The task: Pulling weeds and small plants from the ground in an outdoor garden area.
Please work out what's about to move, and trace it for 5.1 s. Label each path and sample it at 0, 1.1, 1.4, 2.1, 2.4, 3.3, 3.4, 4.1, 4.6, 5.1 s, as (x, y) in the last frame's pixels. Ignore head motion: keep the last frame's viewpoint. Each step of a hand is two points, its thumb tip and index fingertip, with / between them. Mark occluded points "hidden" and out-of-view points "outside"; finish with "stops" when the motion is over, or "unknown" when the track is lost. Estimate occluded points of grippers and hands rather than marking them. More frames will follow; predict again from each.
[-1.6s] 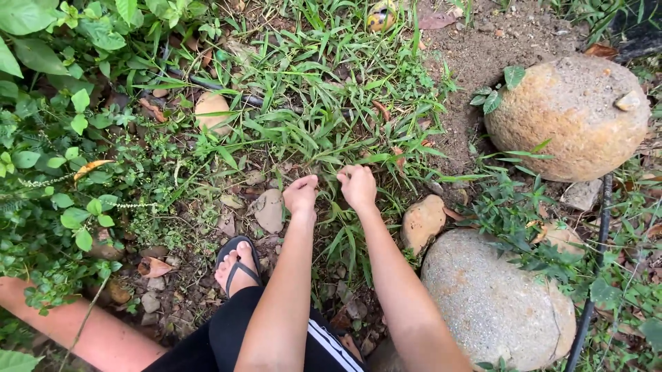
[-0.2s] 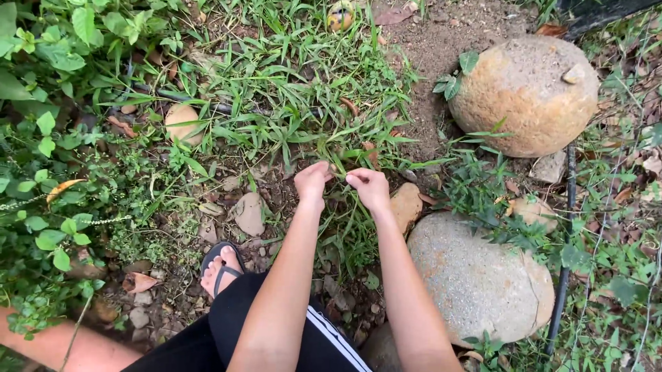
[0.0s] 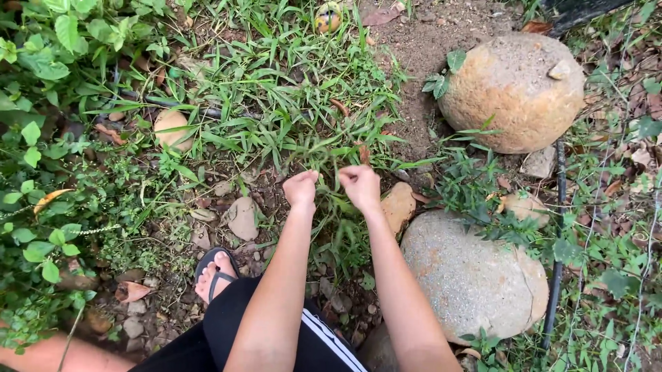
bunch of long green grass weeds: (331, 198) (327, 202) (329, 202) (329, 205) (331, 204) (332, 202) (332, 203) (341, 206) (357, 201) (352, 200)
left hand: (316, 174)/(312, 172) (314, 191)/(315, 189) (322, 181)/(321, 182) (318, 180)/(323, 183) (326, 183)/(330, 184) (322, 179)/(326, 182) (323, 180)/(326, 184) (334, 180)/(338, 181) (362, 180)/(366, 181) (355, 183)/(360, 183)
right hand: (341, 178)/(340, 174) (366, 169)/(361, 165) (350, 188)/(349, 175) (367, 152)/(392, 152) (361, 162)/(389, 168) (372, 179)/(367, 178) (373, 180)/(367, 178) (379, 184)/(375, 179) (366, 193)/(363, 195) (352, 201)/(347, 204)

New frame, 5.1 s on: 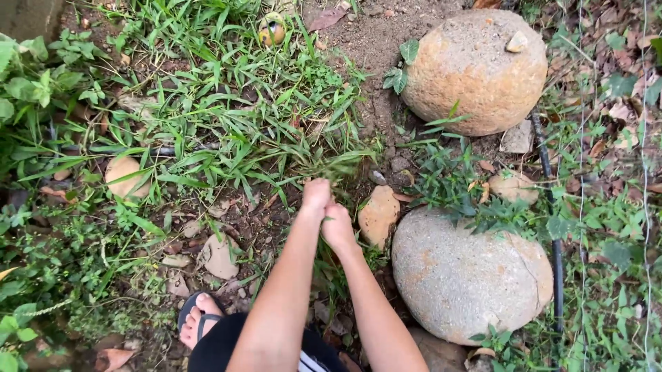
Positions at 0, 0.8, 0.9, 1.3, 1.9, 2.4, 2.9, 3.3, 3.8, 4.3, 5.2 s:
bunch of long green grass weeds: (326, 202) (260, 206) (257, 204) (292, 219) (315, 209) (308, 200) (264, 193) (296, 212) (324, 212) (323, 203) (312, 220)
left hand: (328, 183)/(332, 182) (229, 196)/(237, 194) (227, 194)/(236, 192) (284, 221)/(284, 227) (298, 174)/(301, 180) (293, 176)/(299, 175) (263, 183)/(270, 187) (289, 194)/(292, 195) (327, 180)/(335, 182) (321, 175)/(325, 174) (328, 185)/(333, 188)
right hand: (325, 204)/(321, 207) (302, 167)/(311, 150) (303, 158)/(310, 149) (298, 136)/(291, 140) (353, 151)/(353, 150) (312, 214)/(308, 206) (339, 189)/(350, 186) (348, 192)/(349, 183) (341, 205)/(337, 192) (329, 207)/(325, 190) (346, 141)/(344, 144)

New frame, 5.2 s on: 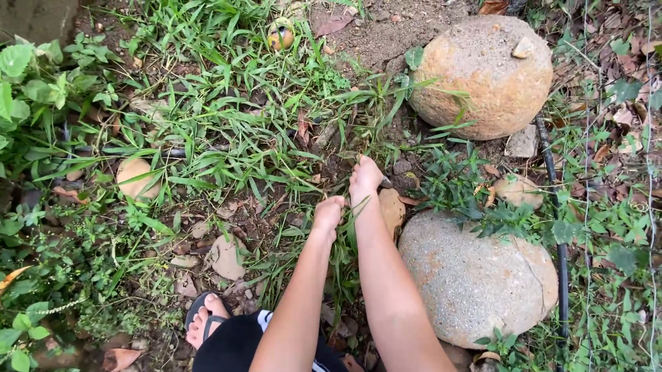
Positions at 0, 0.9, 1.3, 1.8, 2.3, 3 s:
bunch of long green grass weeds: (326, 236) (317, 232) (278, 210) (296, 238) (289, 253) (296, 276)
left hand: (342, 201)/(348, 203) (309, 205)/(317, 208) (258, 187)/(263, 192) (299, 229)/(284, 215) (288, 235)/(289, 231) (292, 272)/(287, 259)
right hand: (362, 155)/(361, 159) (342, 185)/(336, 187) (364, 212)/(363, 203) (337, 238)/(347, 238) (297, 243)/(296, 237) (333, 250)/(343, 265)

